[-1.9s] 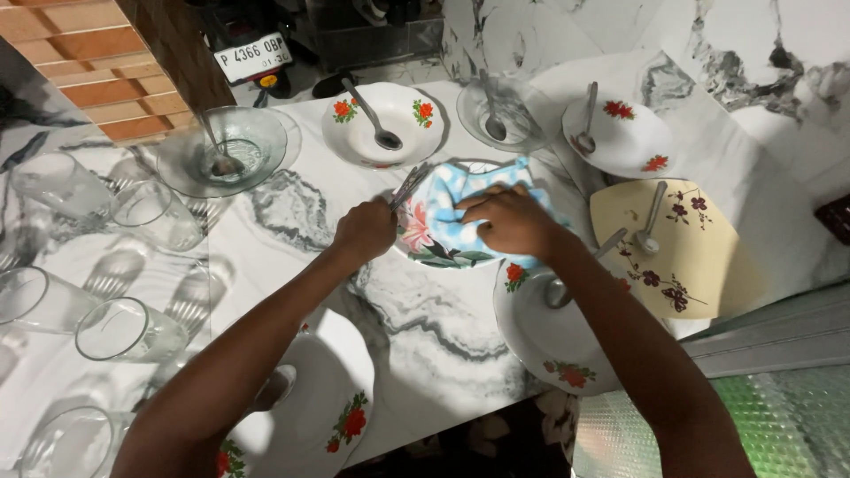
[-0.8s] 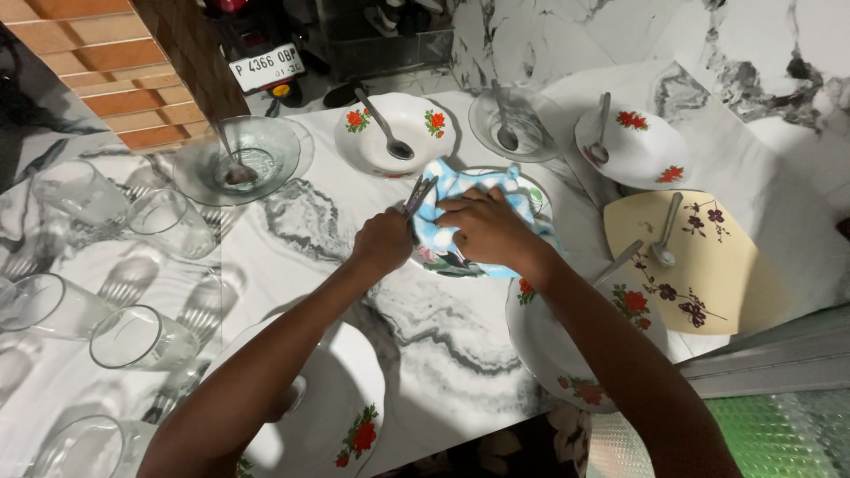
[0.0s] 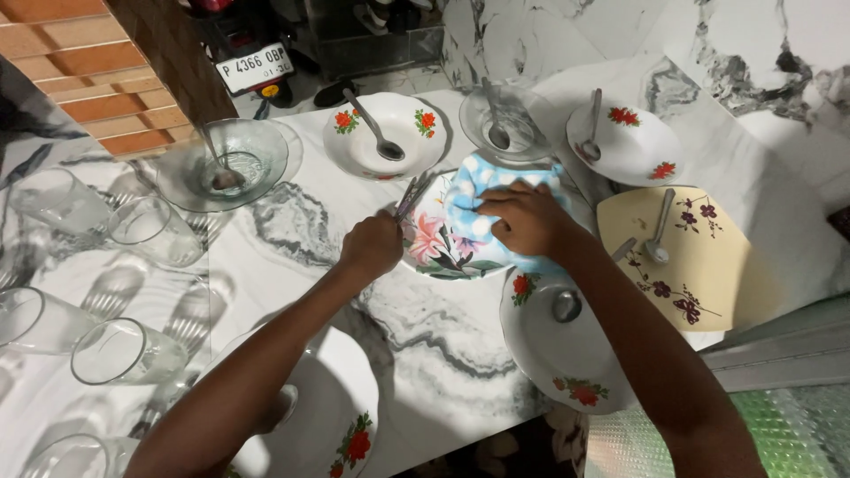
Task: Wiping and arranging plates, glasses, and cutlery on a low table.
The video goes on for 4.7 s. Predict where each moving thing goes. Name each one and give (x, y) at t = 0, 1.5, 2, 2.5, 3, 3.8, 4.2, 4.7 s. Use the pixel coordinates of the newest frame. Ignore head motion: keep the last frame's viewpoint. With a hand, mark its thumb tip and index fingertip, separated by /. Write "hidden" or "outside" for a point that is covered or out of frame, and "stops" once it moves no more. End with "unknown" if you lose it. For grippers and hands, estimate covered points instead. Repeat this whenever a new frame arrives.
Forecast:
blue and white dotted cloth: (502, 202) (516, 205) (489, 194) (472, 216) (509, 195) (471, 209) (488, 220) (511, 207)
right hand: (505, 228)/(482, 217) (523, 225)/(500, 227) (482, 223)/(455, 207) (479, 245)/(457, 244) (511, 219)/(486, 213) (467, 243)/(443, 240) (502, 242)/(476, 240) (494, 225)/(473, 215)

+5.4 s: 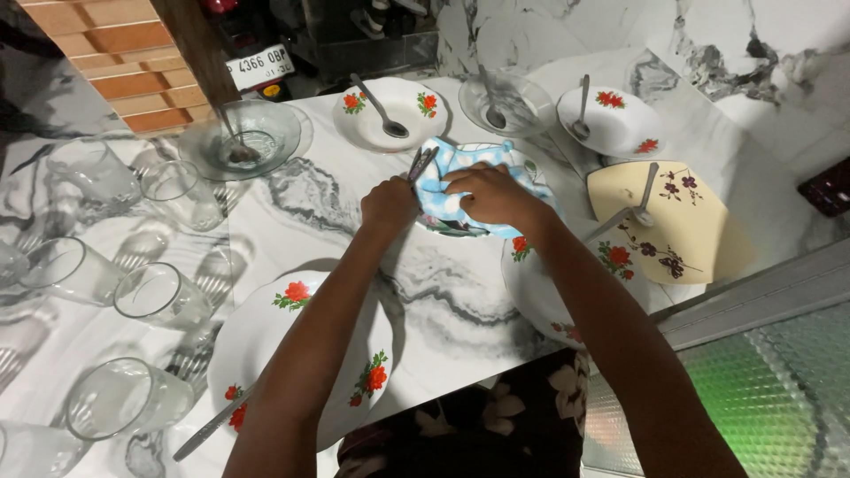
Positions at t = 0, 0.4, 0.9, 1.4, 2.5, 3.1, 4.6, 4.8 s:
blue and white dotted cloth: (473, 183) (502, 180) (507, 166) (476, 174) (516, 164) (477, 176) (479, 166) (474, 178)
right hand: (471, 203)/(447, 198) (505, 199)/(486, 198) (496, 181)/(476, 170) (469, 200)/(442, 191) (504, 184)/(484, 172) (468, 209)/(439, 198) (469, 199)/(444, 184) (473, 210)/(446, 203)

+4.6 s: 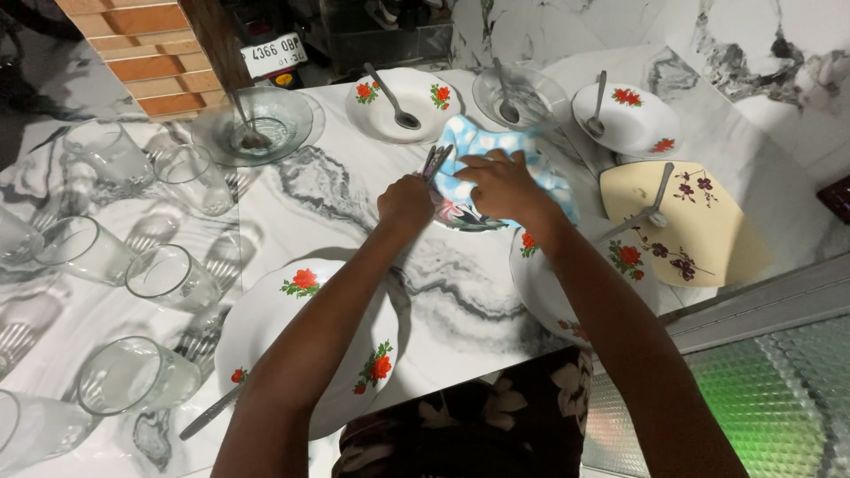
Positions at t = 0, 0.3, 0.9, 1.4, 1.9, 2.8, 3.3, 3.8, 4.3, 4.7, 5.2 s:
blue and white dotted cloth: (494, 162) (489, 174) (522, 177) (538, 164) (591, 124) (563, 125) (542, 133) (462, 141) (410, 150) (361, 198) (296, 235)
bunch of metal forks: (433, 165) (434, 165) (433, 167) (432, 140) (529, 142) (509, 161) (526, 159) (497, 186) (455, 226) stops
left hand: (424, 194)/(418, 191) (428, 193)/(420, 194) (421, 194)/(414, 194) (429, 157)/(404, 160) (505, 170)/(497, 165) (504, 168)/(499, 157) (510, 159)/(494, 156) (454, 171)/(446, 157) (412, 189)/(399, 150) (326, 182)/(313, 188) (247, 135)/(223, 112)
right hand: (482, 194)/(458, 179) (487, 206)/(459, 198) (525, 200)/(500, 197) (538, 178)/(514, 170) (618, 144)/(602, 110) (592, 146)/(576, 120) (574, 149)/(555, 116) (491, 145)/(465, 121) (422, 128)/(399, 115) (355, 143)/(338, 137) (317, 215)/(301, 147)

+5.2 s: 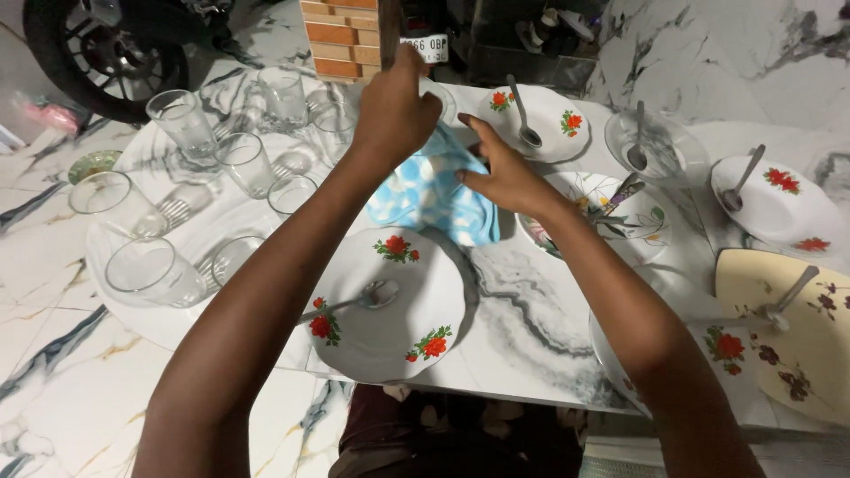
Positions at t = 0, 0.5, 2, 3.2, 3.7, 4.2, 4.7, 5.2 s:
blue and white dotted cloth: (432, 189) (422, 129) (501, 135) (464, 84) (442, 84) (458, 123) (459, 131) (458, 91)
left hand: (431, 91)/(421, 68) outside/(417, 27) (428, 86)/(446, 94) outside outside (419, 27)/(413, 34) (512, 29)/(484, 23) (454, 28)/(459, 15)
right hand: (455, 177)/(461, 118) (491, 142)/(487, 107) (570, 70)/(565, 66) (581, 29)/(581, 16) (558, 25)/(562, 13) (530, 49)/(536, 34) outside/(505, 25) (515, 53)/outside

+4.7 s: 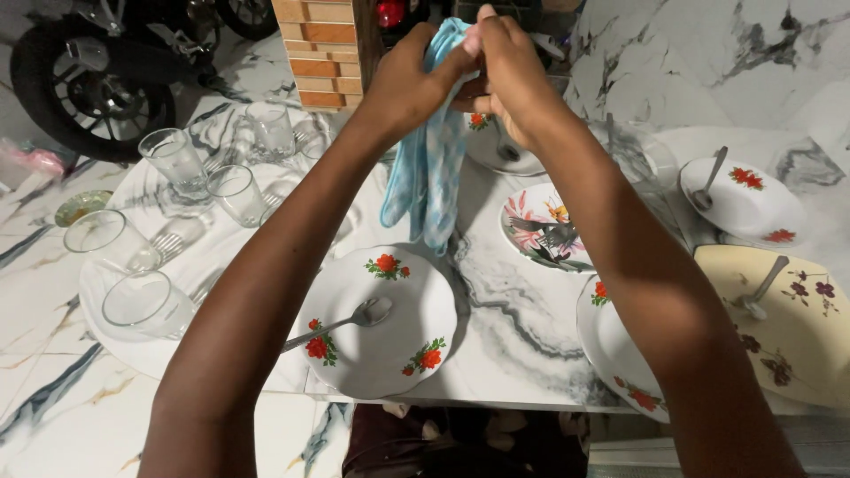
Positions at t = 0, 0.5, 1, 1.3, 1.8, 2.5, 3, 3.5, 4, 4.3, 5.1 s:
blue and white dotted cloth: (432, 146) (427, 108) (429, 112) (435, 166) (450, 227) (449, 236) (463, 154) (500, 121) (579, 118) (638, 98) (815, 77)
left hand: (472, 45)/(446, 41) (417, 48)/(420, 36) (393, 52)/(394, 35) (389, 161)/(405, 141) (449, 207)/(460, 197) (481, 219)/(474, 184) (455, 160)/(462, 116) (473, 53)/(479, 22) (548, 46)/(553, 38) (592, 38)/(597, 31) (744, 31)/(734, 28)
right hand: (484, 11)/(467, 41) (478, 67)/(498, 7) (464, 67)/(475, 53) (468, 184)/(469, 154) (501, 268)/(490, 248) (504, 290)/(476, 265) (492, 137)/(503, 125) (530, 161)/(528, 121) (635, 178)/(628, 140) (717, 157)/(709, 140) outside

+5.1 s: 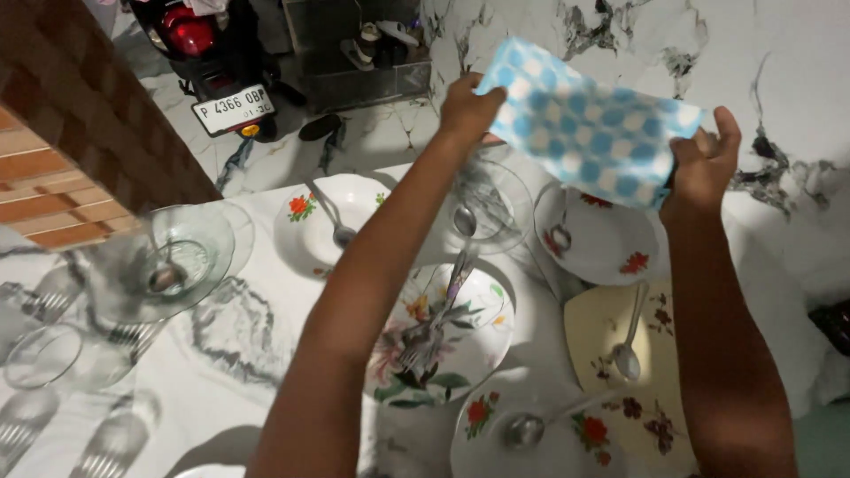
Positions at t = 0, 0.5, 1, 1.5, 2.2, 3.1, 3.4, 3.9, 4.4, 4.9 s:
blue and white dotted cloth: (588, 126) (644, 101) (615, 180) (594, 186) stops
plate with pink lily pattern: (432, 333) (432, 333) (432, 333) (432, 333) (432, 333) (392, 364) (367, 386) (324, 420) (293, 446) (293, 446)
left hand: (504, 91)/(497, 84) (565, 67)/(560, 55) (530, 129)/(524, 115) (493, 137)/(497, 135) (257, 132)/(278, 113) (312, 387)/(310, 403) (279, 417)/(281, 428) (232, 447)/(226, 440) outside outside
right hand: (677, 144)/(720, 107) (723, 139)/(756, 124) (673, 209)/(701, 196) (674, 199)/(691, 188) (544, 120)/(521, 94) (406, 310)/(384, 272) (414, 329)/(407, 306) (376, 385)/(375, 347) outside outside

